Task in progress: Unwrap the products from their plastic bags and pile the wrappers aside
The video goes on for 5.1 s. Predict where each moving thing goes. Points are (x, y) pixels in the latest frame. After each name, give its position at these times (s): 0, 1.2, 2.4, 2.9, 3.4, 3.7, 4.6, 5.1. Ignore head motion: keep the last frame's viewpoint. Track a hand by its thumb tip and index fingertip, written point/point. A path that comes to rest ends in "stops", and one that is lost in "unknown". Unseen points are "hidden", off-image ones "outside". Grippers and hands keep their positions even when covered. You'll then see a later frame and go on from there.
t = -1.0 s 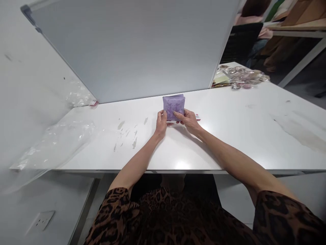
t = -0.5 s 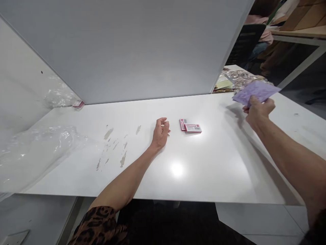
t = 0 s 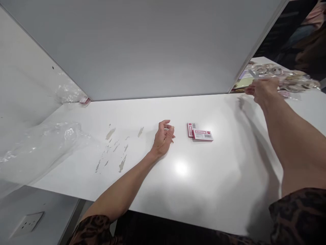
pair of red and white card packs: (200, 133) (196, 126) (200, 135) (268, 91) hidden hidden hidden hidden
clear plastic bag with printed strip: hidden hidden hidden hidden hidden hidden (78, 107) (88, 103)
left hand: (174, 127)/(169, 122) (177, 123)/(175, 118) (182, 127)/(181, 127) (183, 135)/(181, 132) (183, 136)/(182, 135) (183, 134)/(183, 134) (95, 117)/(90, 113) (93, 106)/(80, 102)
right hand: (252, 83)/(250, 79) (189, 127)/(200, 122) (199, 140)/(206, 136) (263, 88)/(271, 86) (242, 100)/(246, 98) (222, 123)/(224, 121) (142, 157)/(143, 151) unknown

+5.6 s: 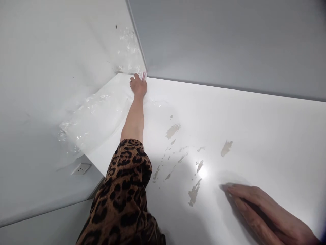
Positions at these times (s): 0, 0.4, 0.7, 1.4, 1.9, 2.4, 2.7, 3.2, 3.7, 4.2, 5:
red and white card pack: (143, 76) (154, 92) (196, 111) (280, 167) (280, 171) (277, 166) (275, 166) (278, 170) (276, 168) (280, 168) (278, 162)
clear plastic bag with printed strip: (143, 76) (154, 91) (198, 111) (286, 175) (286, 178) (280, 175) (279, 175) (281, 178) (279, 177) (283, 177) (284, 171)
bunch of clear plastic wrappers: (97, 122) (97, 122) (97, 122) (126, 131) (118, 110) (109, 114) (106, 117) (101, 118) (93, 133) (100, 126) (132, 128)
left hand: (144, 82)/(139, 76) (154, 98)/(152, 92) (188, 119)/(190, 110) (230, 140)/(225, 113) (133, 93)/(138, 90) (86, 121)/(77, 117) (93, 139)/(72, 135) (111, 138)/(109, 136) (113, 135)/(112, 124) (115, 125)/(116, 126) (210, 132)/(208, 111)
right hand: (240, 210)/(226, 192) (234, 196)/(222, 186) (234, 191)/(223, 178) (272, 164)/(264, 150) (277, 169)/(264, 153) (278, 171)/(266, 155) (277, 171)/(265, 153) (280, 172)/(269, 157) (279, 172)/(269, 157) (279, 173)/(269, 157) (260, 168)/(267, 144)

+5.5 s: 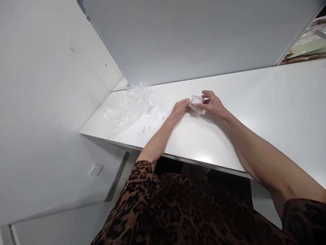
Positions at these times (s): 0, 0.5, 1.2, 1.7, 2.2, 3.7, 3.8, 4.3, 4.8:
red and white card pack: (197, 103) (191, 99) (194, 109) (180, 112) (185, 100) (194, 107) (194, 105) (195, 107) (197, 110)
red and white card pack: hidden hidden hidden hidden hidden (190, 111) (189, 111) (185, 117) (185, 117)
clear plastic bag with printed strip: (197, 104) (188, 102) (194, 107) (177, 106) (182, 117) (200, 100) (202, 97) (204, 78) (150, 93)
left hand: (192, 99)/(192, 100) (186, 96)/(184, 91) (193, 97)/(195, 102) (183, 97)/(187, 95) unknown
right hand: (192, 107)/(199, 93) (194, 100)/(193, 94) (197, 98)/(202, 98) (180, 123)/(178, 123) (192, 103)/(190, 103) (209, 92)/(209, 95) (213, 89)/(213, 92) (224, 75)/(227, 75) (205, 93)/(210, 94)

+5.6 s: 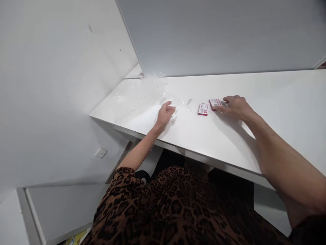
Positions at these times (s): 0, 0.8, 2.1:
red and white card pack: (215, 104) (219, 95) (206, 99)
red and white card pack: (203, 109) (202, 101) (202, 102)
left hand: (174, 107)/(172, 103) (197, 101)/(196, 96) (205, 100)/(206, 98)
right hand: (213, 107)/(221, 104) (221, 102)/(220, 101) (206, 105)/(211, 103)

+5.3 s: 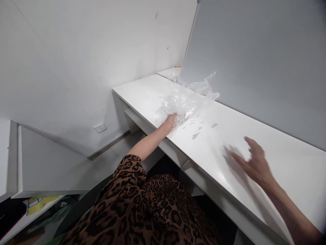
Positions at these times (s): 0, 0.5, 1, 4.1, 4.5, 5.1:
purple packet: hidden hidden hidden (175, 79) (186, 98) (222, 135)
clear plastic bag: hidden hidden hidden (176, 78) (188, 96) (226, 136)
small plastic-wrapped pack: hidden hidden hidden hidden (186, 100) (219, 142)
right hand: (232, 153)/(241, 136) (205, 128)/(199, 123) (197, 132)/(197, 130) unknown

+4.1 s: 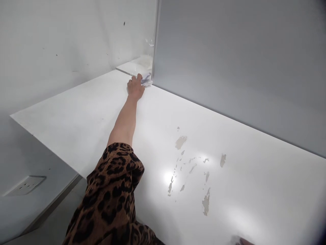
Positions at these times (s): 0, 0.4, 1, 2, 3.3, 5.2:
purple packet: (146, 79) (170, 112) (244, 185) (281, 190) outside (252, 150)
clear plastic bag: (147, 78) (172, 109) (251, 186) (268, 183) outside (297, 170)
small plastic-wrapped pack: hidden (172, 121) (267, 233) stops
left hand: (144, 86)/(141, 78) (164, 120)/(164, 110) (248, 174)/(228, 160) (242, 144)/(254, 156) outside (237, 149)/(247, 148)

